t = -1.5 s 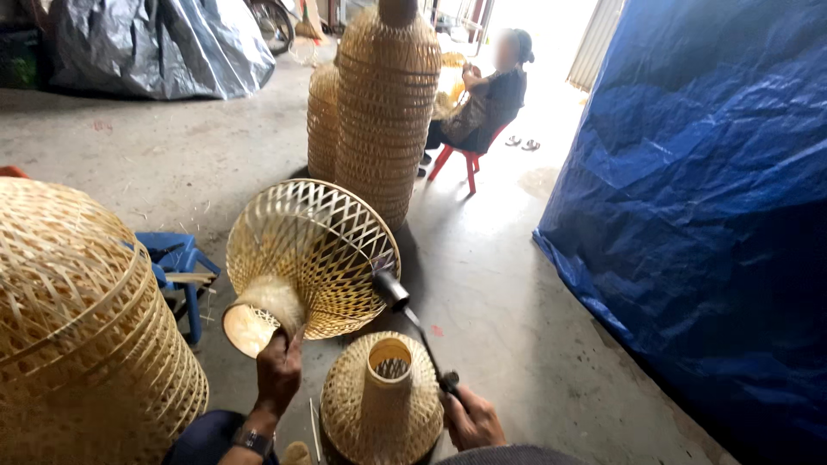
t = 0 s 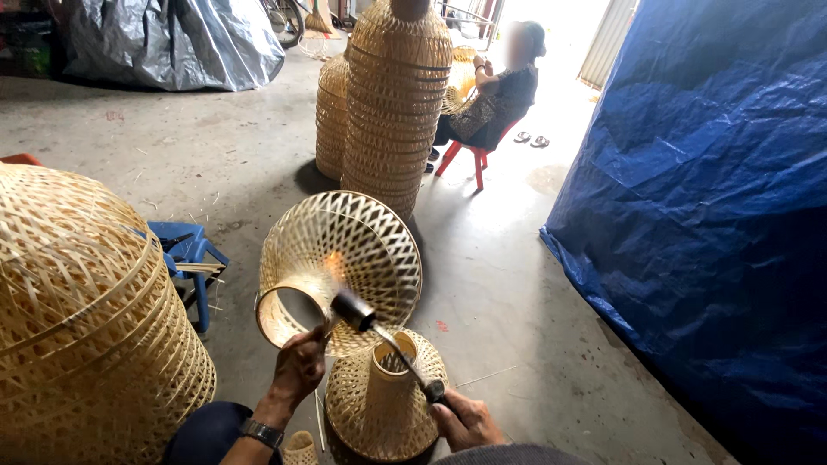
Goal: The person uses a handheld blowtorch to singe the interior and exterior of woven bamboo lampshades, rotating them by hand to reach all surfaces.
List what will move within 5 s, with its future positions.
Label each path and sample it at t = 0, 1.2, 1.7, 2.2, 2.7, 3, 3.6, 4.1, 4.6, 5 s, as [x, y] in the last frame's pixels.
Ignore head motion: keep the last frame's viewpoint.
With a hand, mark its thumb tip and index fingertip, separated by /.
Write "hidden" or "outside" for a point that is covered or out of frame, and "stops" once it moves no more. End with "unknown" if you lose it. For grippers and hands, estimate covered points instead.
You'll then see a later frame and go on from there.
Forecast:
handheld gas blowtorch: [395, 349] [510, 335] [501, 324] [487, 331] [475, 355] [471, 361] [467, 382] [464, 369] [460, 308] [454, 341]
woven bamboo lampshade: [336, 275] [338, 327] [345, 342] [343, 327] [319, 291] [309, 271] [294, 283] [324, 315] [368, 350] [370, 351]
left hand: [318, 344]/[326, 335] [270, 314]/[287, 306] [261, 324]/[272, 321] [252, 322]/[258, 318] [228, 315]/[236, 306] [222, 311]/[233, 307] [215, 304]/[223, 301] [248, 316]/[255, 314] [287, 335]/[296, 333] [294, 347]/[306, 336]
right hand: [439, 403]/[436, 405] [553, 384]/[543, 396] [530, 361]/[525, 379] [517, 369]/[509, 381] [507, 387]/[502, 400] [508, 393]/[506, 410] [514, 412]/[519, 434] [509, 402]/[514, 423] [482, 345]/[480, 366] [480, 372]/[473, 376]

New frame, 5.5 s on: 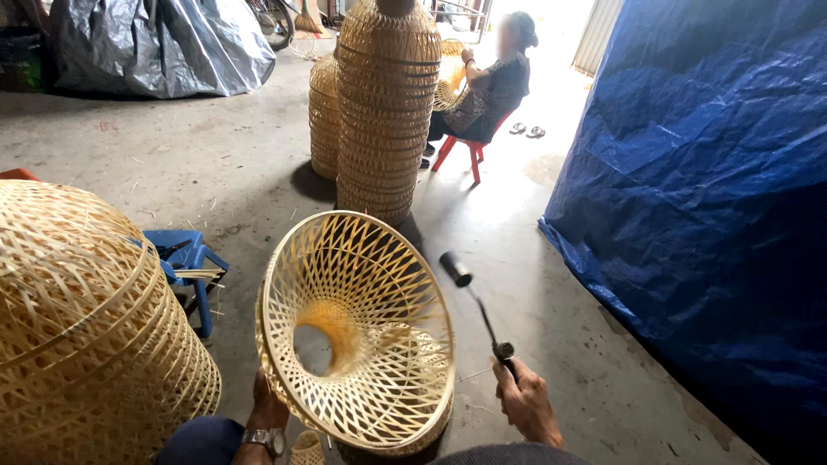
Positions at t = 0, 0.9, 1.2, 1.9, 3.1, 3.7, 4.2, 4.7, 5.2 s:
handheld gas blowtorch: [488, 325] [509, 301] [502, 297] [398, 311] [439, 361] [418, 336] [422, 357] [422, 327] [398, 329]
woven bamboo lampshade: [354, 333] [407, 381] [401, 359] [377, 325] [328, 262] [355, 272] [366, 269] [368, 243] [381, 245]
left hand: [278, 353]/[293, 347] [287, 377]/[310, 372] [292, 372]/[289, 341] [282, 330]/[271, 291] [241, 283]/[236, 248] [256, 276]/[258, 239] [269, 272]/[270, 240] [249, 270]/[237, 243] [247, 275]/[223, 249]
right hand: [494, 367]/[491, 381] [506, 355]/[518, 362] [509, 347]/[522, 350] [417, 361]/[420, 352] [471, 397]/[474, 392] [449, 368]/[466, 367] [462, 386]/[472, 382] [452, 378]/[447, 383] [429, 384]/[431, 400]

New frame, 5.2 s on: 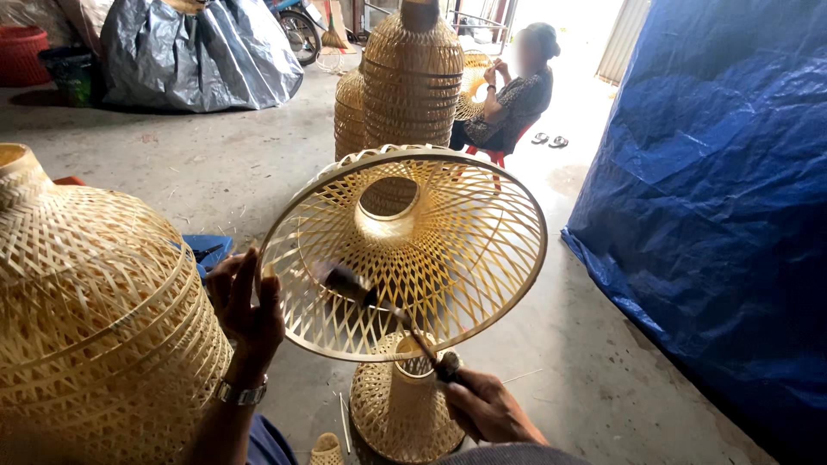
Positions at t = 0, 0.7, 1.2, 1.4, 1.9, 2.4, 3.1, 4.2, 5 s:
handheld gas blowtorch: [416, 333] [411, 318] [439, 297] [458, 297] [430, 297] [437, 341] [410, 301] [390, 327] [436, 342]
woven bamboo lampshade: [401, 251] [391, 260] [381, 270] [372, 271] [368, 276] [360, 274] [377, 287] [373, 276] [360, 262]
left hand: [276, 276]/[255, 251] [280, 281]/[266, 257] [283, 285]/[270, 261] [282, 286]/[269, 263] [285, 292]/[271, 268] [284, 296]/[266, 272] [301, 304]/[287, 279] [289, 301]/[277, 277] [276, 289]/[263, 266]
right hand: [446, 388]/[447, 404] [441, 368]/[438, 377] [448, 353]/[441, 360] [458, 358]/[450, 356] [445, 355]/[441, 353] [451, 377]/[450, 375] [422, 342]/[425, 346] [429, 364]/[422, 366] [457, 386]/[452, 384]

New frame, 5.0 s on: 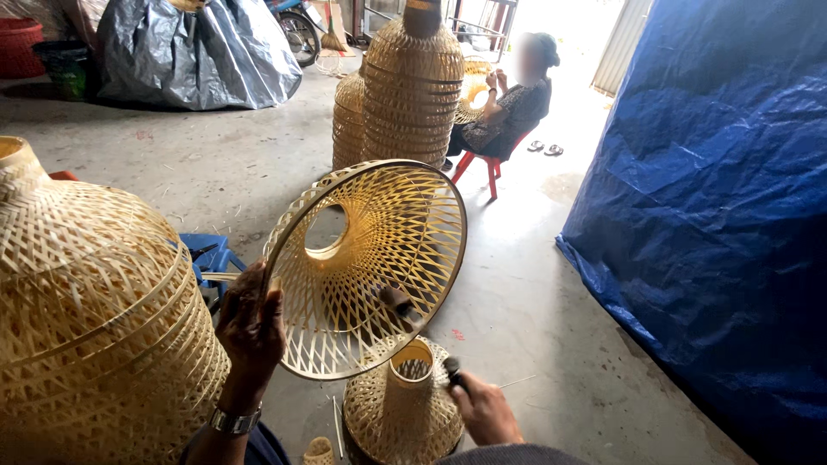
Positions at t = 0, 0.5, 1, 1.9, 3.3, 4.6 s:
handheld gas blowtorch: [434, 346] [468, 332] [456, 316] [445, 370] [408, 339] [424, 323]
woven bamboo lampshade: [362, 265] [360, 274] [379, 293] [384, 284] [402, 302] [394, 312]
left hand: [276, 289]/[263, 266] [279, 291]/[265, 266] [295, 295]/[285, 270] [295, 297]/[285, 271] [312, 305]/[303, 279] [307, 310]/[299, 285]
right hand: [454, 391]/[449, 389] [488, 383]/[483, 376] [471, 366]/[462, 364] [465, 425]/[463, 416] [444, 381]/[437, 378] [452, 376]/[448, 377]

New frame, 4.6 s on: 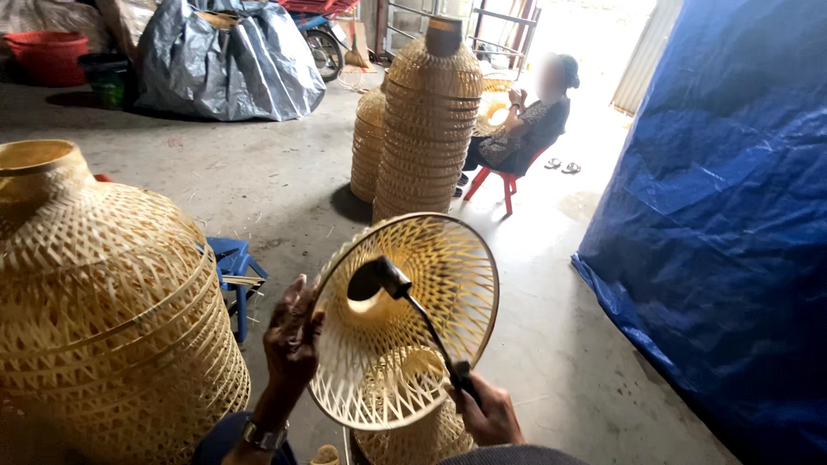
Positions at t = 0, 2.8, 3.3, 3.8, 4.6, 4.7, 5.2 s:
handheld gas blowtorch: [433, 331] hidden hidden [490, 335] [513, 364] [512, 361] [500, 354]
woven bamboo lampshade: [403, 318] outside outside outside hidden hidden hidden
woven bamboo lampshade: [413, 426] [413, 426] [413, 426] [413, 426] [413, 426] [413, 426] [420, 389]
left hand: [319, 313]/[312, 288] outside outside [209, 420]/[201, 392] [403, 434]/[400, 409] [412, 431]/[410, 400] [421, 433]/[417, 414]

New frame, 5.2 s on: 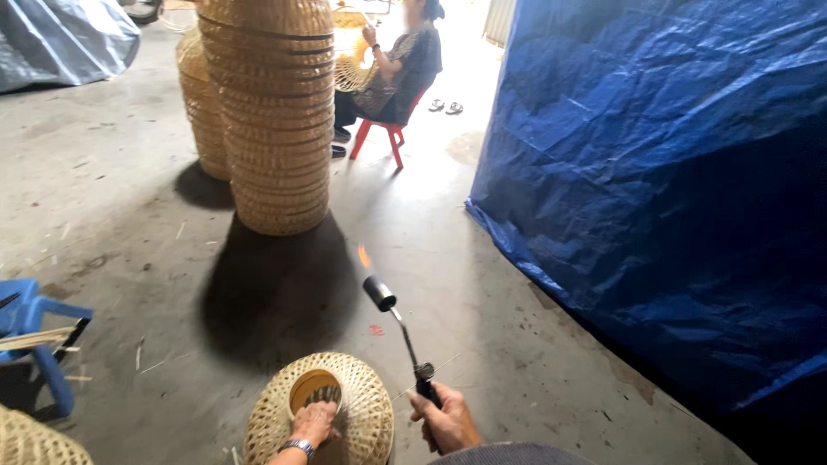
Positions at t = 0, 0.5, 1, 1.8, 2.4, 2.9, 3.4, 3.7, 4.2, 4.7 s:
handheld gas blowtorch: [407, 342] [403, 342] [404, 344] [409, 343] [412, 351] [417, 358] [418, 369] [419, 381] [370, 425] [325, 421]
woven bamboo lampshade: [319, 413] [328, 401] [325, 406] [323, 408] [311, 418] [307, 418] [312, 421] [298, 430] [296, 440] [296, 440]
left hand: [341, 430]/[333, 412] [336, 402]/[334, 411] [321, 429]/[327, 416] [321, 424]/[328, 412] [303, 429]/[308, 425] [323, 414]/[327, 403] [310, 401]/[317, 399] [293, 404]/[301, 399] [271, 409]/[267, 383] [184, 410]/[175, 396]
right hand: [413, 393]/[416, 402] [405, 393]/[411, 400] [406, 394]/[413, 404] [413, 394]/[416, 403] [415, 401]/[421, 410] [422, 405]/[427, 416] [426, 420]/[432, 439] [428, 429]/[431, 447] [393, 454]/[408, 462] [348, 443]/[373, 449]

